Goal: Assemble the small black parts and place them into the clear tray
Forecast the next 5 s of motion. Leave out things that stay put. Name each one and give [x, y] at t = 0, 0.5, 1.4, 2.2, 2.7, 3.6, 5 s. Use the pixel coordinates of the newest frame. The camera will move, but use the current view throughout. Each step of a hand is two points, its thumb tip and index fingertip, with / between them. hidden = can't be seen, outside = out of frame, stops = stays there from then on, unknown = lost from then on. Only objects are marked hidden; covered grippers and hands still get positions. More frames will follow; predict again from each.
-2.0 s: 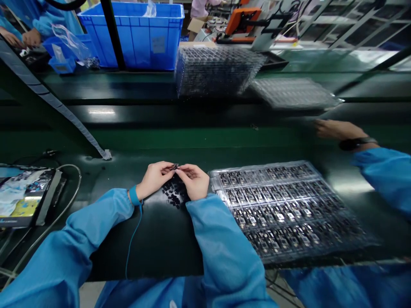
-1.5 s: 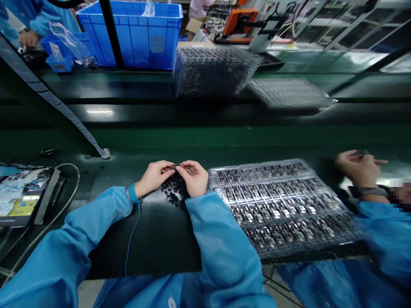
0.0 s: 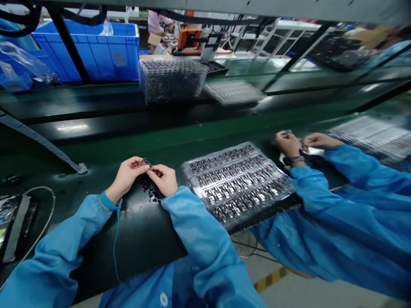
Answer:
small black and silver circuit module: [147, 163] [184, 146] [216, 161] [214, 165] hidden hidden hidden
left hand: [150, 167]/[145, 164] [147, 165]/[144, 161] [145, 167]/[145, 165] [145, 167]/[145, 165] [145, 167]/[145, 164] [145, 167]/[145, 164] [157, 137]/[155, 135]
right hand: [148, 171]/[148, 171] [181, 154]/[182, 156] [213, 162]/[218, 165] [224, 170]/[214, 162] [163, 173]/[163, 173] [155, 169]/[156, 170] [169, 160]/[167, 158]

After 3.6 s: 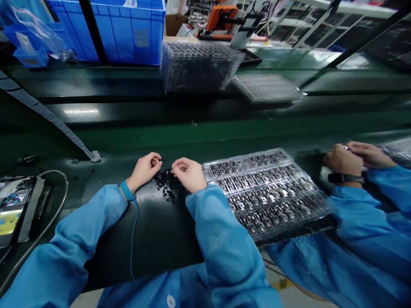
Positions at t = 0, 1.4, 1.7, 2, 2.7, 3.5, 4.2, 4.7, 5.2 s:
small black and silver circuit module: [193, 123] [193, 123] [186, 113] [191, 114] [181, 162] [184, 169] [188, 169] [180, 165] [177, 168]
left hand: [161, 163]/[161, 160] [175, 130]/[173, 128] [182, 125]/[178, 123] [177, 122]/[177, 117] [169, 168]/[167, 165] [170, 172]/[170, 169] [172, 174]/[172, 170] [171, 169]/[167, 167] [169, 167]/[167, 166]
right hand: [173, 167]/[173, 168] [189, 159]/[186, 156] [190, 158]/[188, 156] [190, 157]/[188, 155] [174, 167]/[176, 161] [174, 166]/[177, 163] [180, 163]/[176, 161] [179, 165]/[175, 163] [169, 170]/[167, 170]

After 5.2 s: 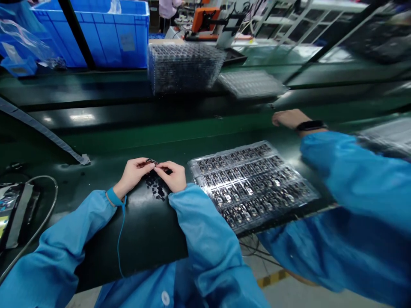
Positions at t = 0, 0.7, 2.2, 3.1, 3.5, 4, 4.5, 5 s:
small black and silver circuit module: [153, 163] [214, 136] [236, 165] hidden hidden hidden hidden hidden
small black and silver circuit module: [217, 117] [217, 117] [217, 117] [217, 117] [198, 101] [121, 153] [120, 162] [115, 165]
left hand: [155, 165]/[155, 164] [149, 161]/[149, 159] [151, 164]/[151, 162] [152, 163]/[152, 163] [151, 160]/[151, 161] [132, 145]/[134, 151] [135, 145]/[142, 154] [138, 148]/[144, 157]
right hand: [155, 168]/[155, 168] [212, 144]/[212, 147] [241, 170]/[235, 167] [198, 127]/[202, 124] [193, 120]/[193, 118] [133, 155]/[131, 154] [173, 181]/[170, 177] [169, 164]/[168, 162]

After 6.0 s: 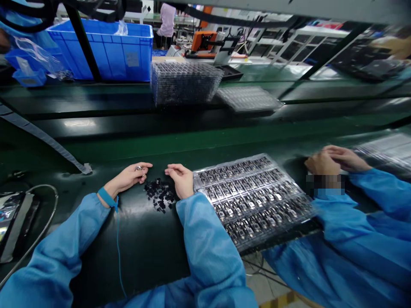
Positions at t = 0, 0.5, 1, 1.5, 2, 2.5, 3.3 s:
small black and silver circuit module: [139, 169] [150, 171] [157, 171] [159, 173] [160, 174] [161, 175] [126, 164]
left hand: [148, 172]/[151, 167] [153, 176]/[153, 172] [156, 178]/[155, 174] [156, 179]/[156, 174] [158, 181]/[158, 177] [160, 182]/[158, 178] [146, 169]/[145, 165]
right hand: [168, 169]/[168, 167] [163, 170]/[165, 168] [159, 172]/[162, 172] stops

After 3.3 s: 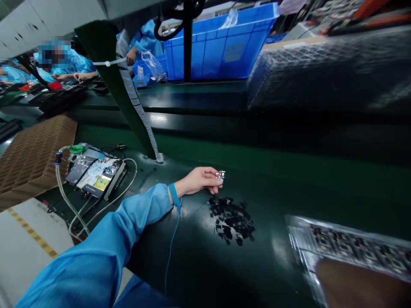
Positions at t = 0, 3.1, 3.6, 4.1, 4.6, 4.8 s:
small black and silver circuit module: [220, 176] [217, 172] [226, 186] [300, 295] outside outside
left hand: [223, 184]/[219, 178] [226, 179]/[221, 177] [238, 203]/[232, 197] [225, 183]/[221, 179] [226, 191]/[223, 186] [226, 192]/[224, 187]

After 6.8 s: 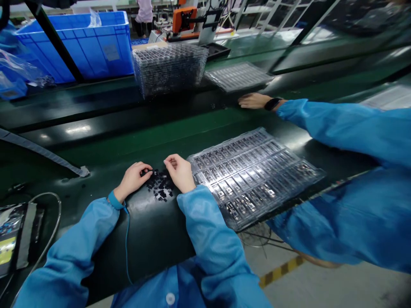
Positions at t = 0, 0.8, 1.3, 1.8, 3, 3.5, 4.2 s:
left hand: [152, 173]/[153, 171] [159, 161]/[162, 159] [160, 162]/[160, 162] [144, 151]/[144, 154] [140, 115]/[136, 115] [137, 139]/[137, 140] [170, 124]/[170, 124]
right hand: [166, 160]/[166, 161] [160, 163]/[164, 159] [161, 162]/[162, 159] [171, 155]/[171, 153] [123, 235]/[121, 223] [112, 234]/[106, 222] [173, 157]/[167, 155]

